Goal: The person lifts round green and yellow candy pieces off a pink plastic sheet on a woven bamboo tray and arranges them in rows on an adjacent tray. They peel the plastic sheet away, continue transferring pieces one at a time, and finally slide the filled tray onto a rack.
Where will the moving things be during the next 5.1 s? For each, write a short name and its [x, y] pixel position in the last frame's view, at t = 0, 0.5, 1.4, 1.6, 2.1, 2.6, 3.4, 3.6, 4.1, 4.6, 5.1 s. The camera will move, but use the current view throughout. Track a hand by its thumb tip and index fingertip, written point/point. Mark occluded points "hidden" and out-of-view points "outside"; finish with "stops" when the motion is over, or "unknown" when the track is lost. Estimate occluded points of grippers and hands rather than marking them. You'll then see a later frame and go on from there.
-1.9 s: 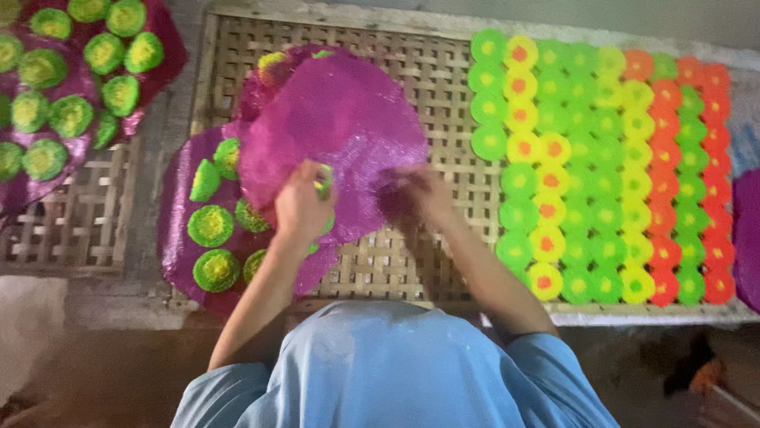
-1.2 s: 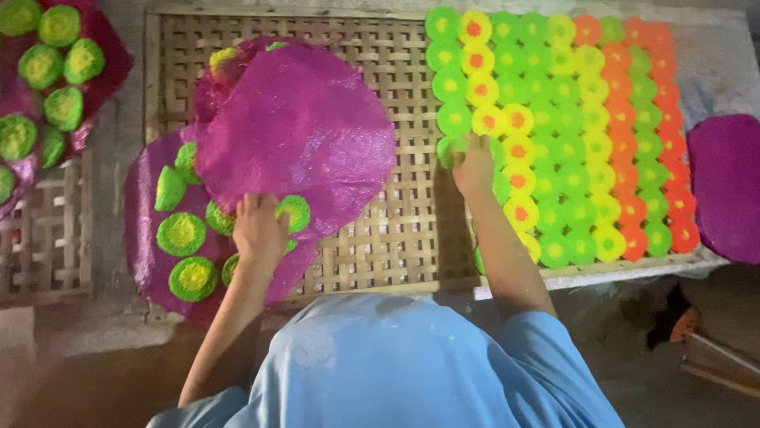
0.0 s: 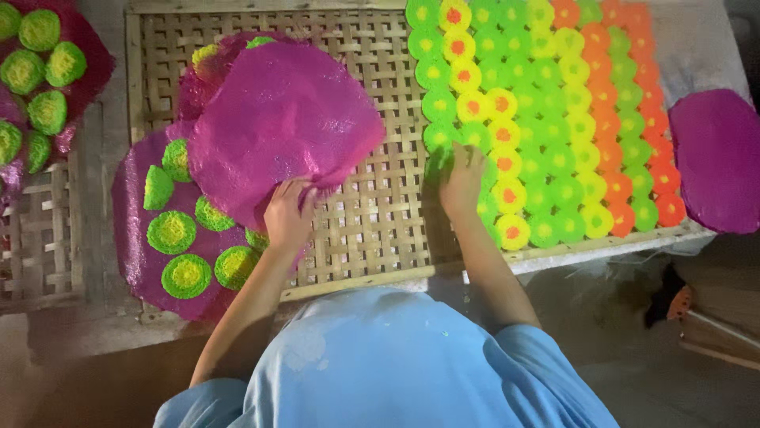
round pink plastic sheet: [285, 128] [479, 127] [565, 148] stops
green candy with yellow centre: hidden [263, 185] [417, 212] [439, 208] [448, 205] stops
green candy with yellow centre: hidden [229, 152] [229, 152] [234, 150] [348, 211] [454, 241] stops
green candy with yellow centre: [258, 237] [258, 237] [258, 237] [258, 237] [258, 237] [275, 230] [275, 232] [293, 225] [394, 66] [390, 16] [391, 15]
green candy with yellow centre: [179, 159] [179, 159] [179, 159] [179, 159] [179, 159] [179, 159] [179, 159] [179, 159] [179, 159] [192, 165] [330, 93]
left hand: [315, 192]/[312, 183] [318, 189]/[313, 174] [289, 182]/[272, 157] [236, 154]/[215, 127] [333, 231]/[336, 211] [286, 239]/[277, 207] [274, 239]/[266, 223] [300, 234]/[293, 216] [210, 170]/[175, 159] [189, 175]/[175, 170] [267, 149]/[253, 132]
right hand: [446, 169]/[454, 146] [536, 128]/[537, 112] [422, 214]/[424, 202] [450, 211]/[453, 193] [407, 226]/[400, 220] [458, 240]/[466, 223] [459, 245]/[464, 220] [450, 236]/[459, 213] [402, 72]/[406, 62] [400, 17]/outside [345, 91]/[341, 80]

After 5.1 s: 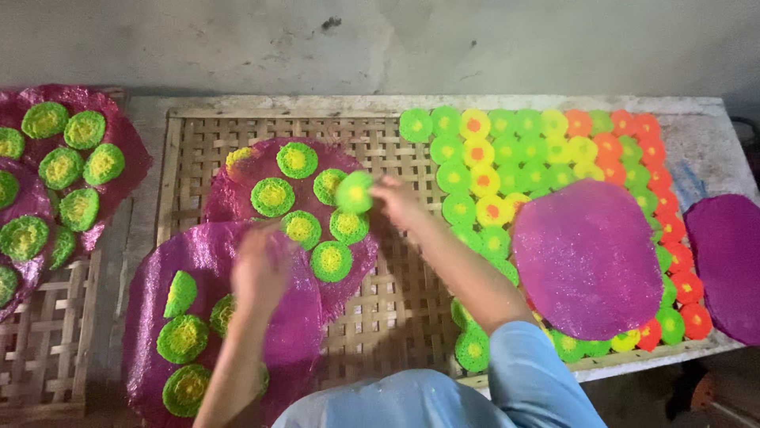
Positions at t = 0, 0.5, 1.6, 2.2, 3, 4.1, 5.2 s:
round magenta plastic sheet: [223, 323] [223, 323] [223, 323] [223, 323] [223, 323] [223, 323] [270, 324]
green candy with yellow centre: [354, 191] [417, 151] stops
green candy with yellow centre: [179, 294] [189, 293] [423, 179] stops
green candy with yellow centre: [227, 315] [227, 315] [238, 312] [360, 263] [430, 213] stops
green candy with yellow centre: [182, 339] [182, 339] [182, 339] [182, 339] [207, 332] [431, 245] [431, 245]
green candy with yellow centre: [245, 381] [245, 381] [245, 381] [245, 381] [245, 381] [341, 357] [432, 278]
green candy with yellow centre: [188, 390] [188, 390] [188, 390] [188, 390] [188, 390] [188, 390] [333, 385]
left hand: [289, 250]/[276, 232] [200, 296]/[174, 278] [236, 311]/[225, 291] [345, 321]/[335, 285] [225, 332]/[211, 321] [342, 378]/[333, 339] [328, 369]/[316, 349]
right hand: [368, 189]/[364, 177] [419, 149]/[423, 129] [425, 180]/[429, 163] [374, 257]/[370, 251] [366, 269]/[363, 257] [359, 337]/[341, 338] [344, 361]/[334, 354]

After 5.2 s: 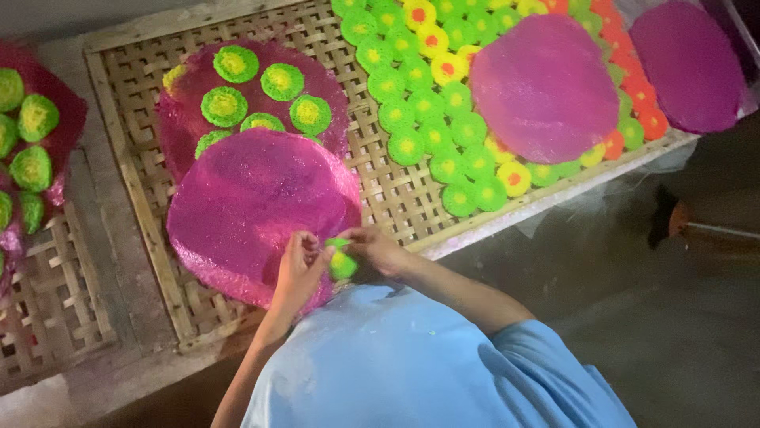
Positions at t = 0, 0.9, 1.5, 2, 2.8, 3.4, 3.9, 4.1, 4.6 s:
round magenta plastic sheet: [264, 219] [266, 213] [557, 63] [545, 87] stops
dark pink plastic sheet: [254, 117] [254, 117] [254, 117] [254, 117] [254, 117] [258, 140] [261, 146] [250, 149] [200, 160]
green candy with yellow centre: [341, 259] [420, 173] stops
green candy with yellow centre: hidden hidden [303, 155] [350, 180] [417, 184] [434, 217] [434, 217] [434, 217] hidden
green candy with yellow centre: [310, 114] [310, 114] [310, 114] [310, 114] [310, 114] [322, 80] [311, 14] [312, 8] [314, 7]
green candy with yellow centre: [235, 64] [235, 64] [235, 64] [235, 64] [235, 64] [235, 64] [235, 64] [235, 64] [177, 83]
left hand: [333, 253]/[317, 241] [324, 265]/[320, 259] [302, 150]/[293, 132] [359, 184]/[353, 172] [303, 217]/[295, 196] [185, 165]/[161, 156] [183, 161]/[168, 159] [163, 168]/[155, 168] [182, 90]/[147, 80]
right hand: [347, 245]/[336, 244] [405, 182]/[408, 160] [607, 93]/[618, 88] [406, 197]/[386, 201] [409, 186]/[410, 167] [330, 65]/[332, 66] [314, 8]/outside [321, 8]/outside [291, 132]/[284, 116]

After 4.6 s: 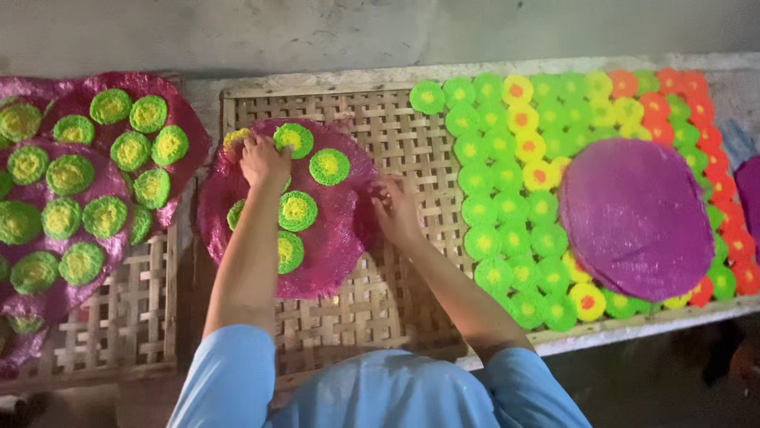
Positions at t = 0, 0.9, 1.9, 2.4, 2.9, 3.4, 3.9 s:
dark pink plastic sheet: [289, 208] [289, 208] [289, 208] [289, 208] [289, 208] [307, 208] [313, 217]
green candy with yellow centre: [292, 140] [429, 126] stops
green candy with yellow centre: [329, 166] [333, 168] [438, 152] stops
green candy with yellow centre: [296, 210] [296, 210] [296, 210] [348, 248] [441, 183] stops
green candy with yellow centre: [326, 170] [326, 170] [326, 170] [326, 170] [326, 170] [337, 183] [410, 224]
left hand: [291, 142]/[266, 129] [325, 168]/[316, 155] [285, 210]/[289, 192] [358, 254]/[357, 234] [266, 174]/[246, 160] [348, 193]/[346, 185] [293, 252]/[298, 227]
right hand: [376, 202]/[375, 187] [435, 119]/[439, 100] [444, 153]/[452, 128] [357, 226]/[345, 231] [441, 183]/[447, 164] [375, 192]/[370, 190] [414, 221]/[424, 208]

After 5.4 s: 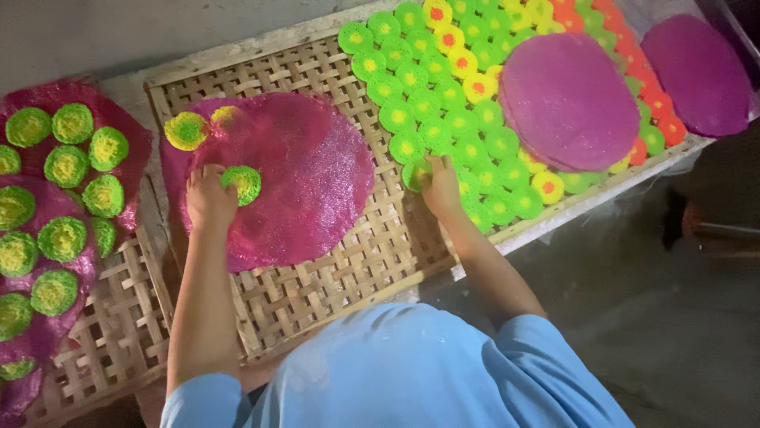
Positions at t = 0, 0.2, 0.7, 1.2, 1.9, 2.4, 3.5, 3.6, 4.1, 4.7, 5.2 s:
dark pink plastic sheet: [283, 181] [283, 181] [317, 196] [324, 201] [373, 189] [564, 89] [569, 106] stops
green candy with yellow centre: [241, 184] [245, 183] [345, 223] [427, 204] [432, 204] [435, 203] [435, 203] [435, 203] [435, 203] [435, 203] hidden
yellow candy with green centre: hidden hidden hidden hidden [308, 160] [308, 160] [410, 208] [423, 230] [447, 234] stops
yellow candy with green centre: hidden hidden hidden hidden [291, 199] [291, 199] [291, 199] [286, 196] [292, 197] [356, 207] [320, 51]
left hand: [236, 182]/[219, 162] [246, 182]/[231, 167] [311, 231]/[279, 198] [251, 236]/[238, 219] [393, 202]/[391, 175] [323, 225]/[313, 210] [360, 215]/[348, 174] [333, 211]/[326, 180] [290, 198]/[281, 176] [343, 226]/[326, 203] [227, 154]/[207, 133]
right hand: [426, 175]/[427, 155] [415, 180]/[418, 154] [347, 222]/[340, 210] [435, 202]/[440, 185] [392, 189]/[383, 168] [634, 86]/[653, 62] [417, 211]/[414, 199] [429, 232]/[431, 227] [454, 238]/[463, 214] [361, 205]/[351, 196] [313, 39]/[316, 15]

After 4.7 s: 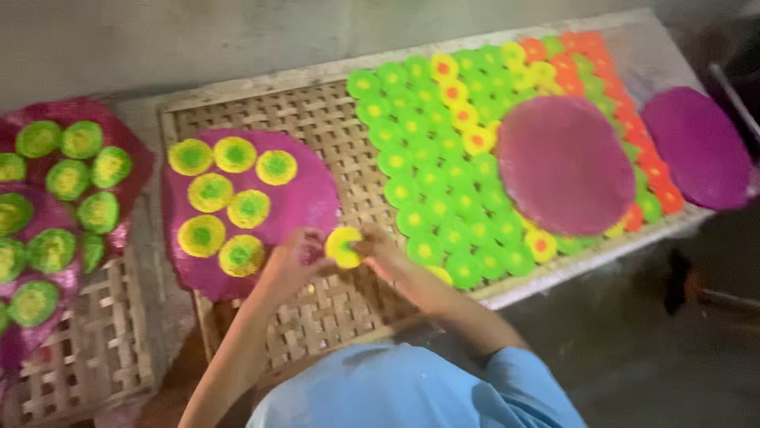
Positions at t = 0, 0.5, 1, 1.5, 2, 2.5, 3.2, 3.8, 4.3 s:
yellow candy with green centre: [344, 246] [327, 93] [328, 88] stops
yellow candy with green centre: [234, 155] [234, 155] [244, 158] [336, 128] [345, 118] stops
yellow candy with green centre: [275, 166] [275, 166] [275, 166] [275, 166] [285, 167] [354, 147] stops
yellow candy with green centre: [248, 208] [248, 208] [248, 208] [248, 208] [248, 208] [248, 208] [337, 199] [361, 171] [367, 171]
yellow candy with green centre: [210, 193] [210, 193] [210, 193] [210, 193] [210, 193] [210, 193] [210, 193] [218, 191] [345, 214]
left hand: [329, 264]/[315, 240] [226, 181]/[209, 160] [244, 162]/[232, 152] [276, 175]/[270, 152] [291, 174]/[284, 166] [252, 204]/[254, 186] [242, 206]/[225, 189] [212, 191]/[194, 176] [264, 246]/[259, 227]
right hand: [350, 244]/[342, 234] [322, 82]/[328, 61] [322, 104]/[316, 83] [338, 121]/[341, 104] [346, 128]/[346, 109] [358, 147]/[360, 128] [343, 193]/[341, 185] [356, 180]/[360, 156] [349, 211]/[352, 198]

